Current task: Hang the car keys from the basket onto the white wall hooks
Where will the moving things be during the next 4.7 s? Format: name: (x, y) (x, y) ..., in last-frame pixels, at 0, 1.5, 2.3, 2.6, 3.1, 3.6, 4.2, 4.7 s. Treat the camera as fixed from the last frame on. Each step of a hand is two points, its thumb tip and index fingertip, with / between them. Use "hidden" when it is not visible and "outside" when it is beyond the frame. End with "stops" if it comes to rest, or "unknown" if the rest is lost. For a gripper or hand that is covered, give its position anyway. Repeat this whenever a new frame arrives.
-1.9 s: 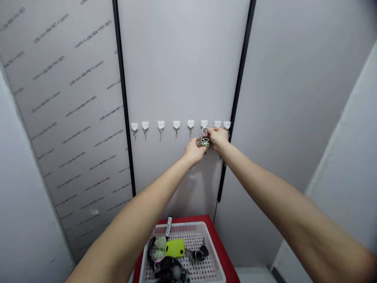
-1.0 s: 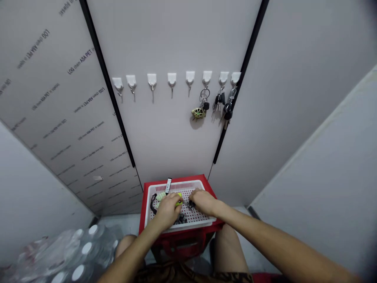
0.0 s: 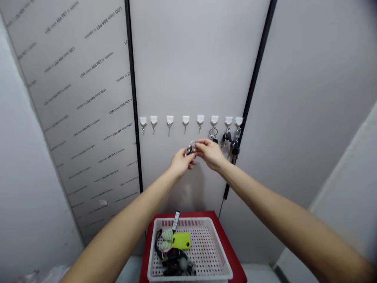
black keys on linked rings: (190, 149) (199, 139) stops
black car key set: (173, 255) hidden (195, 212) (188, 194) (184, 133) (185, 138) stops
strap keychain with neon green fob: (176, 241) (176, 241) (176, 241) (176, 241) (176, 241) (176, 241) (176, 241) (185, 229)
right hand: (196, 145)/(198, 143) (181, 266)/(176, 252) (197, 208)/(198, 210) (191, 186)/(192, 188) (187, 127)/(186, 128) (184, 203)/(179, 201) (187, 263)/(183, 256) (185, 218)/(183, 217)

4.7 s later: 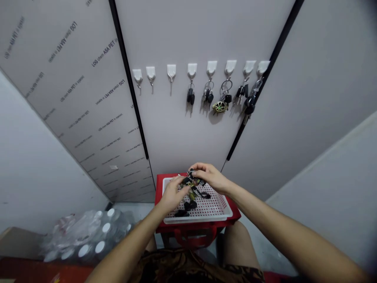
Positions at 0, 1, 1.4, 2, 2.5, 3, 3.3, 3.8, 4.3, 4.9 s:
strap keychain with neon green fob: (192, 184) (186, 191) (178, 134) (172, 134) stops
small black-headed keys: hidden hidden (186, 207) (186, 207) (186, 207) (186, 207) (189, 200) (165, 156) (146, 86) (152, 95)
left hand: (188, 188)/(190, 180) (184, 161)/(188, 168) (179, 117)/(182, 118) (171, 121)/(173, 116) (175, 191)/(181, 191) (181, 206)/(184, 202) (182, 207)/(185, 202) (171, 160)/(174, 161) (150, 90)/(153, 94) (161, 148)/(165, 147)
right hand: (192, 175)/(190, 174) (187, 160)/(185, 166) (174, 86)/(176, 97) (168, 99)/(173, 105) (190, 214)/(184, 208) (196, 190)/(191, 189) (197, 199)/(195, 200) (172, 153)/(173, 154) (150, 82)/(149, 81) (165, 152)/(160, 150)

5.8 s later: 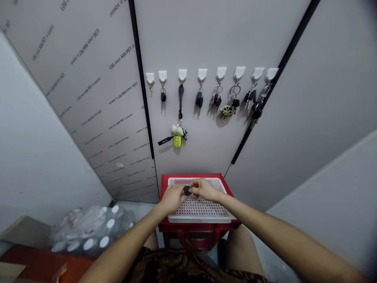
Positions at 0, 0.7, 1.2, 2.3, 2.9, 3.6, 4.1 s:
strap keychain with neon green fob: (178, 134) (178, 134) (178, 134) (176, 130) (177, 132) (178, 133) (183, 142)
small black-headed keys: (163, 97) (163, 97) (163, 97) (163, 97) (163, 97) (163, 97) (156, 83)
large black-headed keys: (187, 190) (164, 157) (159, 133) (151, 101) (151, 101) (151, 101) hidden
left hand: (187, 197)/(188, 190) (163, 158)/(166, 163) (151, 136)/(155, 138) (157, 143)/(156, 134) (211, 110)/(187, 73) (164, 104)/(155, 92) (154, 85)/(154, 87)
right hand: (190, 190)/(190, 190) (166, 158)/(165, 158) (159, 122)/(160, 127) (170, 142)/(167, 131) (208, 114)/(230, 76) (178, 106)/(180, 113) (185, 106)/(185, 116)

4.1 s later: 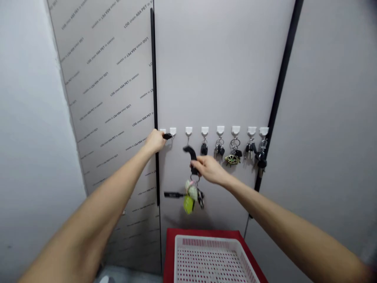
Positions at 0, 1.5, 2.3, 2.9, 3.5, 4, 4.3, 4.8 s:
key bunch with wheel charm: (233, 157) (233, 157) (233, 157) (233, 157) (233, 157) (233, 157) (233, 157) (238, 148)
black keys on linked rings: (220, 150) (220, 150) (220, 150) (220, 148) (225, 142) (229, 267) (228, 268) hidden
black car key set: (204, 149) (204, 149) (204, 149) (204, 149) (201, 129) (212, 243) (204, 249) (204, 249)
strap keychain with neon green fob: (191, 193) (210, 274) stops
small black-headed keys: (167, 137) (227, 278) stops
large black-headed keys: hidden (157, 137) (168, 181) (196, 267) stops
bunch of black and silver keys: (250, 149) (250, 149) (250, 149) (250, 149) (250, 149) (250, 149) (252, 149) (259, 135)
left hand: (166, 140)/(166, 140) (160, 135)/(159, 134) (170, 174)/(172, 174) (201, 204)/(201, 195) (206, 132)/(205, 134) (212, 246)/(214, 248) (230, 179)/(222, 169) (238, 136)/(237, 136)
right hand: (192, 161)/(192, 169) (173, 152)/(168, 139) (191, 159)/(185, 152) (219, 149)/(220, 151) (222, 130)/(219, 131) (223, 249)/(219, 252) (259, 154)/(259, 147) (268, 132)/(261, 131)

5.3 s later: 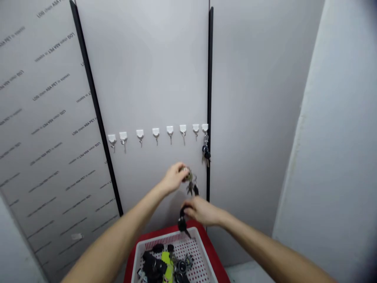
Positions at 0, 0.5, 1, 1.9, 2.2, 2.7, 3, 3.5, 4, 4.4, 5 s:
key bunch with wheel charm: (190, 181) (162, 279) stops
bunch of black and silver keys: (183, 222) (186, 265) (186, 265) hidden hidden hidden hidden hidden hidden hidden hidden
key bunch with carabiner clip: (206, 151) (205, 151) (206, 134) (182, 265) (182, 265) (182, 265) (185, 247) (182, 231) (182, 221) (204, 171) (206, 154)
left hand: (187, 171)/(189, 171) (164, 269)/(169, 259) unknown
right hand: (188, 210)/(181, 214) (205, 153)/(205, 152) (205, 130)/(206, 136) (192, 167)/(188, 188) (188, 170)/(188, 192) (181, 255)/(184, 251) (188, 255)/(188, 252) (186, 232)/(185, 225) (189, 213)/(186, 209) (205, 159)/(201, 167) (208, 144)/(204, 149)

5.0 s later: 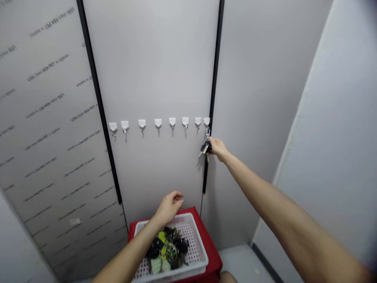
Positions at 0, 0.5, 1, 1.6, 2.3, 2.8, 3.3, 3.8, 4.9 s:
key bunch with wheel charm: (171, 253) (171, 253) (171, 253) (171, 253) (171, 253) (171, 253) (171, 253) (171, 253) (171, 226)
bunch of black and silver keys: hidden hidden (185, 240) (178, 210) (177, 216) (193, 147) (196, 135) stops
left hand: (181, 200)/(183, 197) (163, 242)/(166, 236) (162, 242)/(165, 236) (183, 222)/(185, 221) (176, 211)/(175, 218) (194, 156)/(192, 145) (187, 161)/(185, 152) (159, 235)/(163, 229) (174, 214)/(176, 215)
right hand: (209, 137)/(205, 142) (177, 240)/(169, 232) (181, 231)/(182, 233) (177, 201)/(177, 197) (183, 210)/(183, 212) (196, 141)/(196, 143) (203, 130)/(199, 129) (177, 236)/(171, 229) (176, 209)/(177, 211)

